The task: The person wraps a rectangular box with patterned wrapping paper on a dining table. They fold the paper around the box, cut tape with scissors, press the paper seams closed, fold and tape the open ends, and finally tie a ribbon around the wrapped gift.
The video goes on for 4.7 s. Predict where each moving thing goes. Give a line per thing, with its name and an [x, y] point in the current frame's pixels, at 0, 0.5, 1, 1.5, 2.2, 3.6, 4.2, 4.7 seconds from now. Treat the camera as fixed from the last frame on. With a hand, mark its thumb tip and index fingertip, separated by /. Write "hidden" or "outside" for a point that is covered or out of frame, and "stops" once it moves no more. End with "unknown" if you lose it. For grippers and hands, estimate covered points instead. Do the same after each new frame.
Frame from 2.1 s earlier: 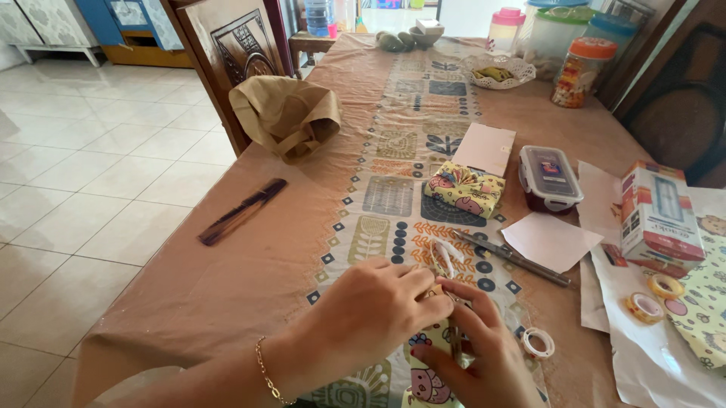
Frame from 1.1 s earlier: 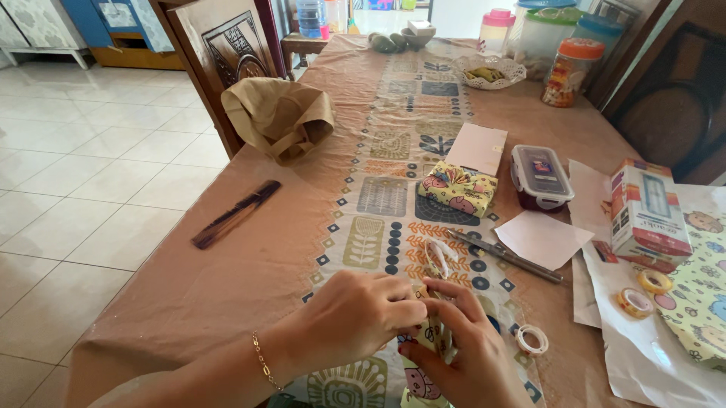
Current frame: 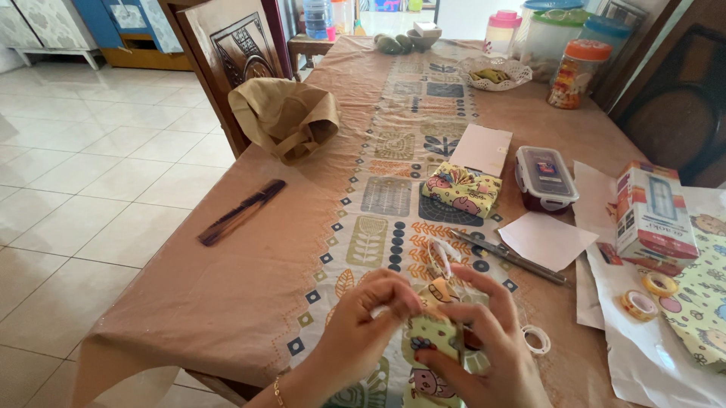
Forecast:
long box in yellow floral wrapping paper: [433, 354] [436, 354] [426, 361] [423, 325] [417, 328] [444, 320] [433, 329] [436, 358]
left hand: [417, 296]/[415, 301] [411, 321]/[423, 326] [415, 339]/[426, 333] [420, 300]/[425, 294] [415, 310]/[411, 294] [419, 354]/[439, 281] [427, 376]/[436, 311] [423, 351]/[447, 352]
right hand: [419, 354]/[436, 312] [419, 391]/[429, 359] [423, 399]/[413, 378] [413, 360]/[417, 336] [410, 365]/[413, 346] [427, 359]/[443, 335] [422, 366]/[458, 316] [445, 332]/[425, 331]

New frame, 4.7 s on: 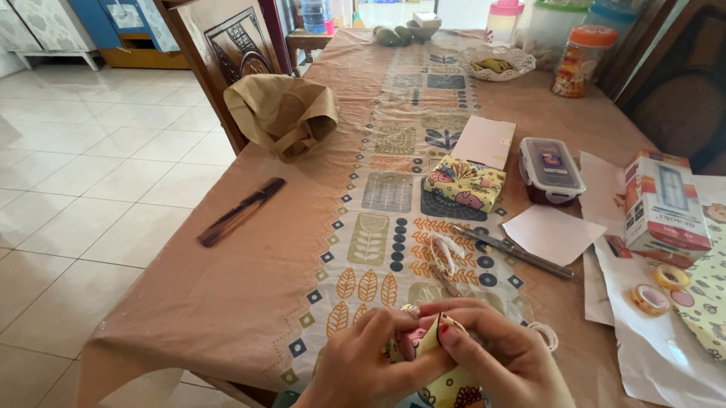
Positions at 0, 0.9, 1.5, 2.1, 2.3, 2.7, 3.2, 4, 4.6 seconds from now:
long box in yellow floral wrapping paper: [440, 363] [450, 368] [443, 355] [427, 348] [423, 330] [372, 332] [393, 308] [375, 318] [375, 318]
small tape roll with white core: [543, 335] [543, 335] [543, 335] [543, 335] [543, 335] [539, 335] [534, 335] [505, 373] [507, 373]
left hand: [426, 355]/[451, 357] [443, 391]/[458, 366] [443, 394]/[432, 317] [439, 362]/[410, 304] [424, 334]/[396, 284] [404, 307]/[403, 276] [419, 303]/[418, 258] [498, 403]/[496, 350] [501, 402]/[481, 346]
right hand: [449, 335]/[428, 334] [472, 345]/[459, 335] [430, 366]/[437, 312] [446, 365]/[457, 310] [426, 373]/[444, 320] [493, 357]/[501, 317] [531, 353]/[541, 342] [508, 397]/[516, 385] [513, 398]/[514, 386]

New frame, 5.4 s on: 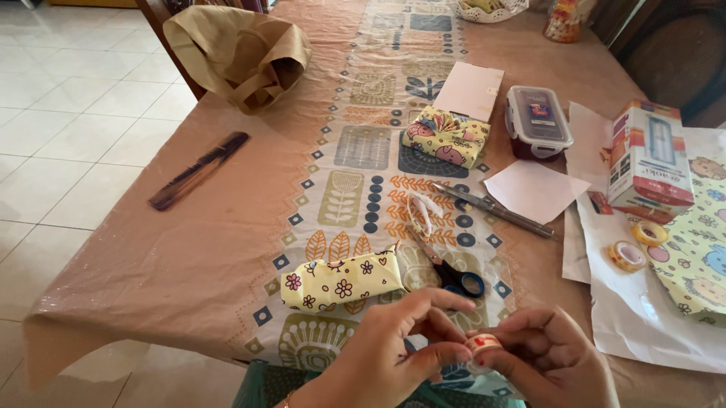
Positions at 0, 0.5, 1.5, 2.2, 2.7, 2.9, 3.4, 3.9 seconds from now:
small tape roll with white core: [483, 350] [483, 363] [491, 331] [512, 334] [513, 335] [512, 338] [505, 342] [492, 323]
scissors with black and blue handles: [446, 270] [446, 270] [446, 270] [450, 270] [536, 279] [579, 297] [583, 324] [545, 313]
left hand: [465, 358]/[469, 310] [463, 357]/[471, 344] [474, 307]/[467, 307] [471, 310]/[462, 308] [471, 309]/[462, 307] [471, 307]/[462, 305] [469, 304]/[460, 304] [468, 302]/[460, 301]
right hand: [491, 353]/[501, 330] [496, 361]/[501, 329] [489, 341]/[492, 307] [465, 284]/[485, 283] [554, 298]/[555, 278] [610, 316]/[612, 302] [610, 351]/[624, 320] [576, 329]/[580, 317]

